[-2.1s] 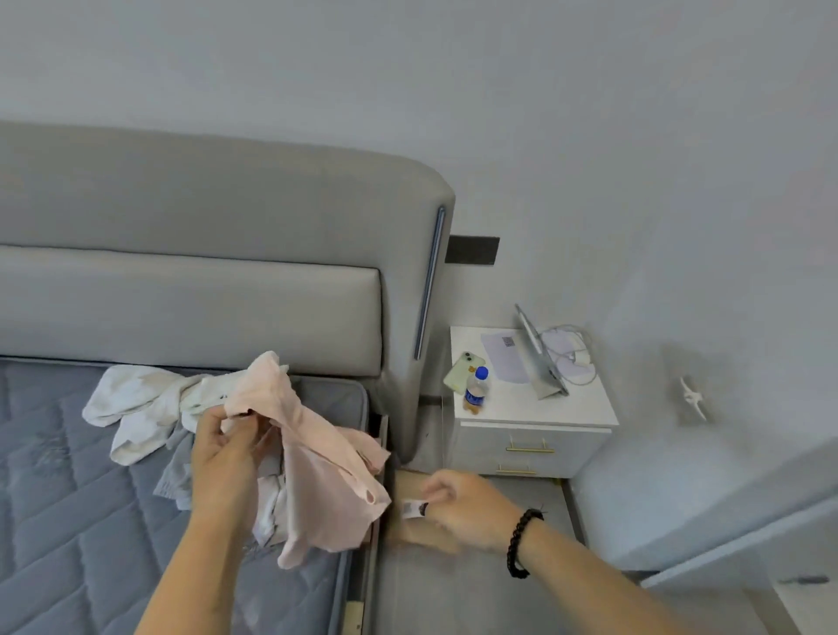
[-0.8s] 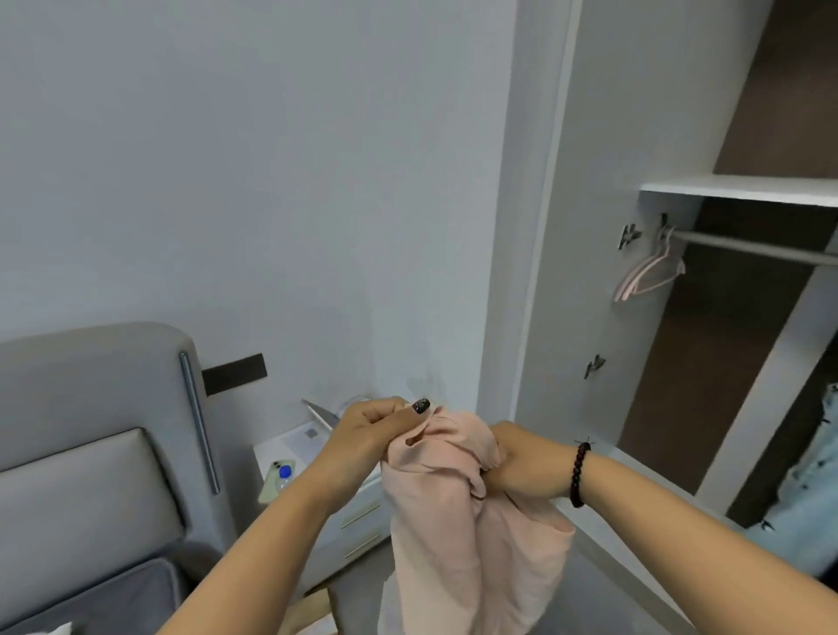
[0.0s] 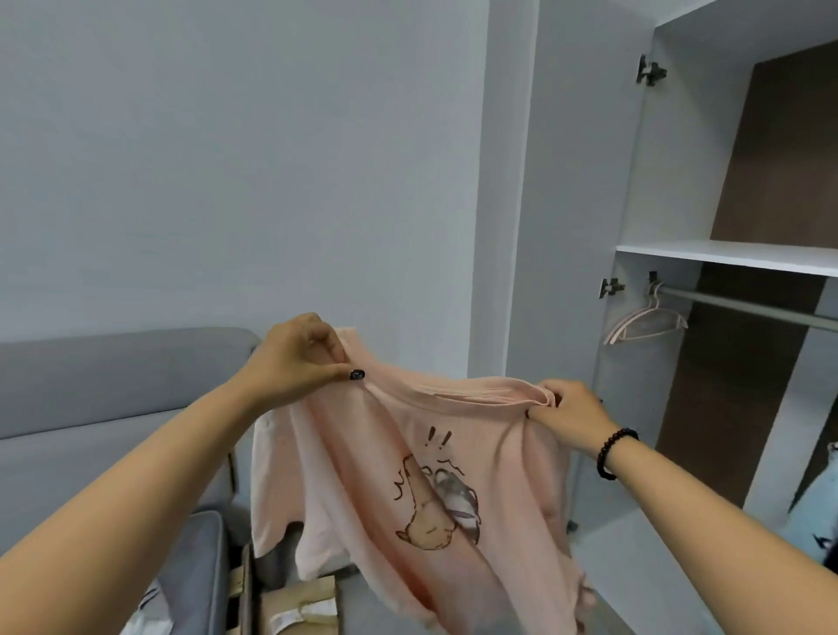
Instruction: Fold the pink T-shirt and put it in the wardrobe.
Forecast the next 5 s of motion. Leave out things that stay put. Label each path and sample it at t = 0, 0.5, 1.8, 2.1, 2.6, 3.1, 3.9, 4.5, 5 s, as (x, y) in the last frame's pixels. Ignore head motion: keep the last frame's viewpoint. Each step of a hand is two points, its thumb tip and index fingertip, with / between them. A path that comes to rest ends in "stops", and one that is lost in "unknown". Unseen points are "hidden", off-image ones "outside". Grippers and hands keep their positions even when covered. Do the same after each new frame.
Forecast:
pink T-shirt: (439, 524) (386, 569) outside outside outside outside outside outside outside
left hand: (359, 373)/(338, 361) (257, 362)/(291, 381) (169, 428)/(108, 471) outside outside outside outside outside outside
right hand: (531, 411)/(537, 416) (493, 365)/(508, 369) (447, 371)/(449, 380) (370, 363)/(424, 384) (254, 384)/(327, 416) (146, 518)/(190, 529) (117, 597)/(109, 580) unknown

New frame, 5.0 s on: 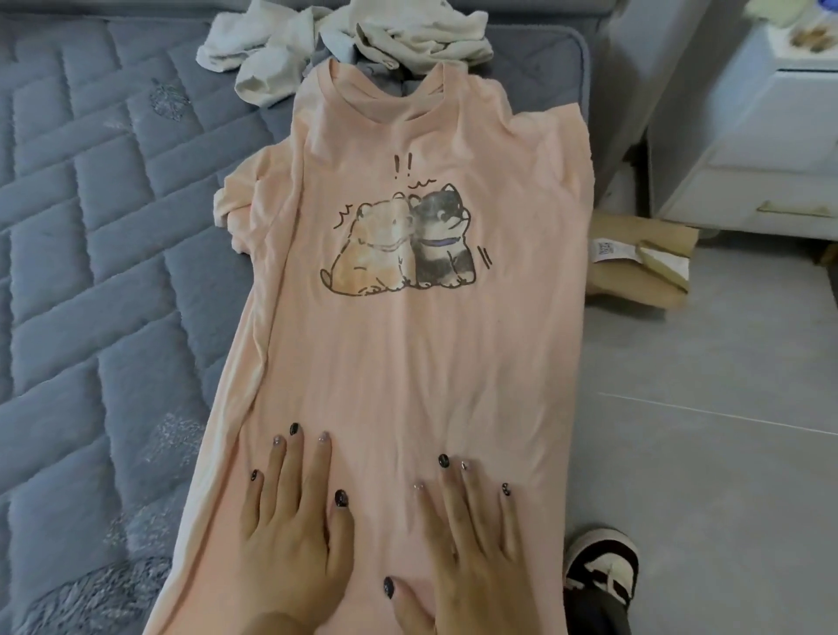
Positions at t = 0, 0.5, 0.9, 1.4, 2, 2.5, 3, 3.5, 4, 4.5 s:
pink T-shirt: (399, 347) (368, 421) (340, 429) (287, 460) outside outside (232, 555) (307, 415) (329, 391) (335, 384)
left hand: (332, 502)/(321, 439) (336, 536)/(332, 468) outside/(233, 590) outside/(45, 632) outside outside (295, 570)/(313, 486) (474, 379)/(464, 313) (478, 381)/(479, 314) (472, 421)/(486, 344)
right hand: (390, 600)/(413, 494) outside/(395, 574) outside/(420, 598) outside/(448, 619) outside outside outside (548, 414)/(559, 402) (635, 386)/(628, 394) (627, 351)/(626, 344)

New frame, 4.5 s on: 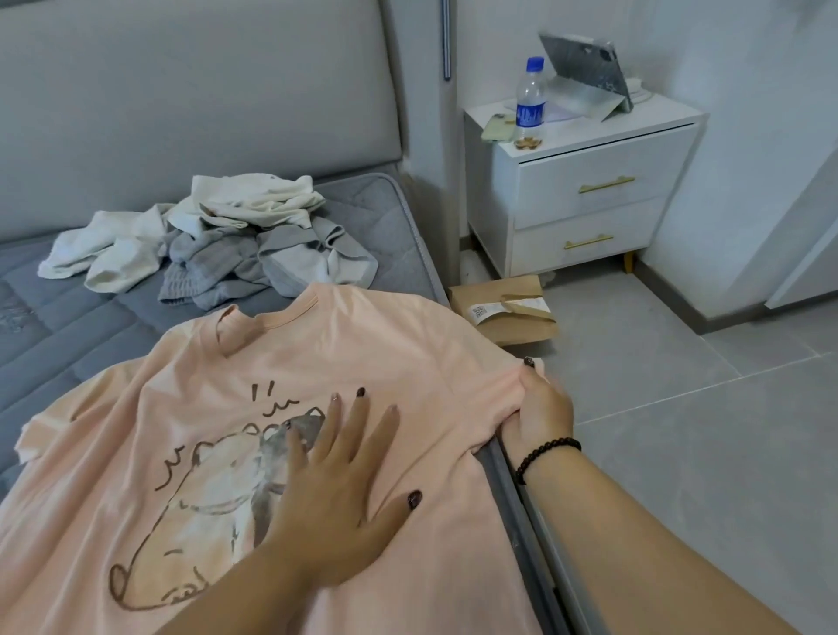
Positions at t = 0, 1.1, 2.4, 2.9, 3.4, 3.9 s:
pink T-shirt: (249, 524) (242, 590) outside outside outside (187, 555)
left hand: (407, 491)/(393, 410) (367, 497)/(393, 434) outside outside outside (7, 461)/(2, 467)
right hand: (512, 368)/(508, 362) (491, 460)/(495, 483) outside outside outside outside/(129, 576)

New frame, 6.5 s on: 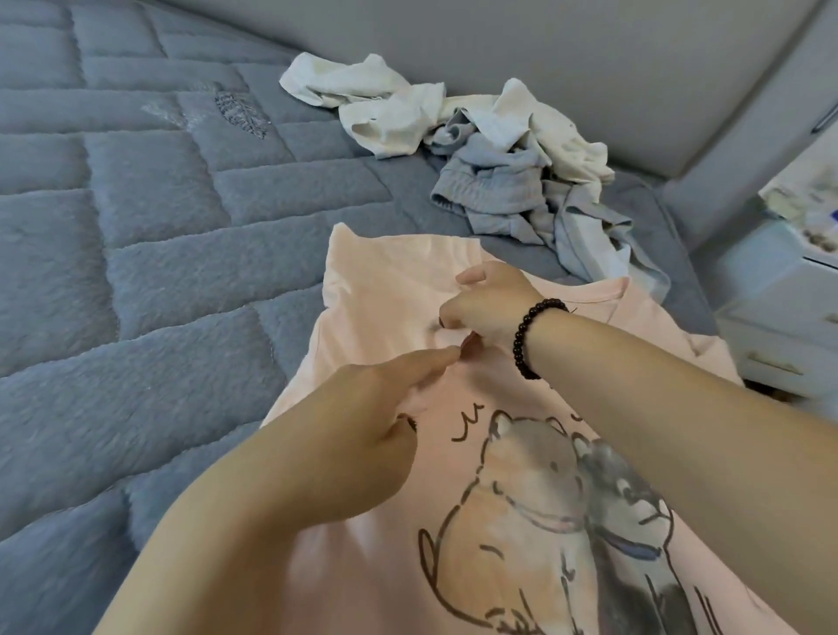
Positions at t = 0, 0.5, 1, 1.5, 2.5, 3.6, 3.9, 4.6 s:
pink T-shirt: (511, 498) (500, 487) (508, 485) (510, 487) (498, 474) outside outside hidden
left hand: (402, 415)/(470, 347) (343, 342)/(329, 360) (293, 322)/(268, 297) (367, 366)/(335, 311) (461, 260)/(458, 236) (560, 504)/(547, 485) outside unknown
right hand: (444, 323)/(454, 304) (323, 241)/(363, 243) (367, 230)/(371, 191) (561, 294)/(551, 247) (628, 321)/(644, 291) outside outside unknown

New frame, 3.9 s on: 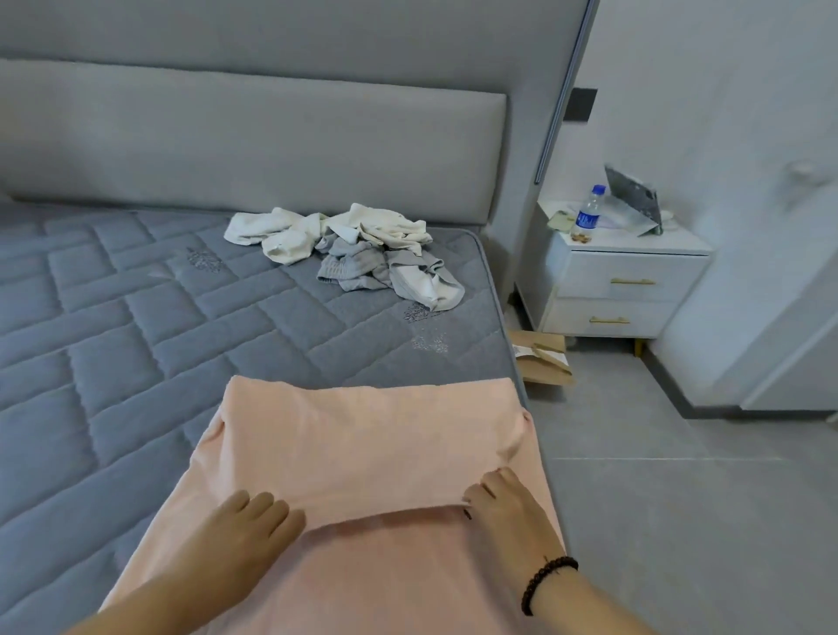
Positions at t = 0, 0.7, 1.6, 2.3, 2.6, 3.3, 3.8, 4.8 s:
pink T-shirt: (367, 491) outside outside outside outside outside outside (379, 631)
left hand: (265, 534)/(283, 527) outside outside outside (149, 624)/(173, 602) (172, 595)/(129, 553) (374, 545)/(360, 490) outside
right hand: (488, 548)/(477, 535) outside outside outside outside outside (490, 579)/(506, 518) (544, 517)/(548, 508)

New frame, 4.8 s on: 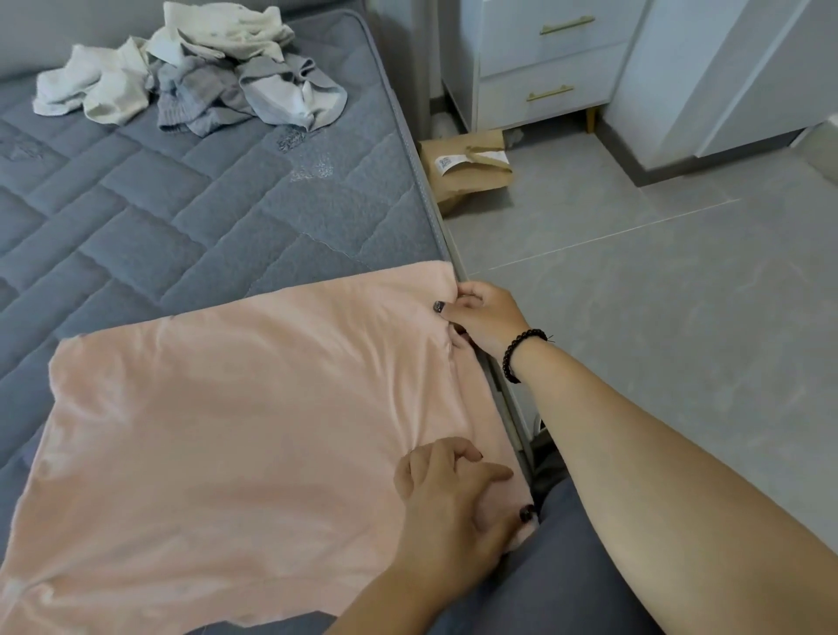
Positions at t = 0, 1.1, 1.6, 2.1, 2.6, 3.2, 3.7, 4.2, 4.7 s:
pink T-shirt: (268, 445) (313, 456) (241, 477) (222, 467) (210, 464) (214, 476) (222, 484) (212, 509) (214, 503)
left hand: (524, 507)/(510, 475) (440, 416)/(489, 402) unknown
right hand: (438, 310)/(441, 301) (546, 256)/(544, 243) (276, 236)/(274, 217) (150, 373)/(146, 320) (217, 523)/(218, 455) (296, 542)/(295, 474) (366, 565)/(337, 551) (367, 588)/(360, 552) (349, 620)/(306, 546)

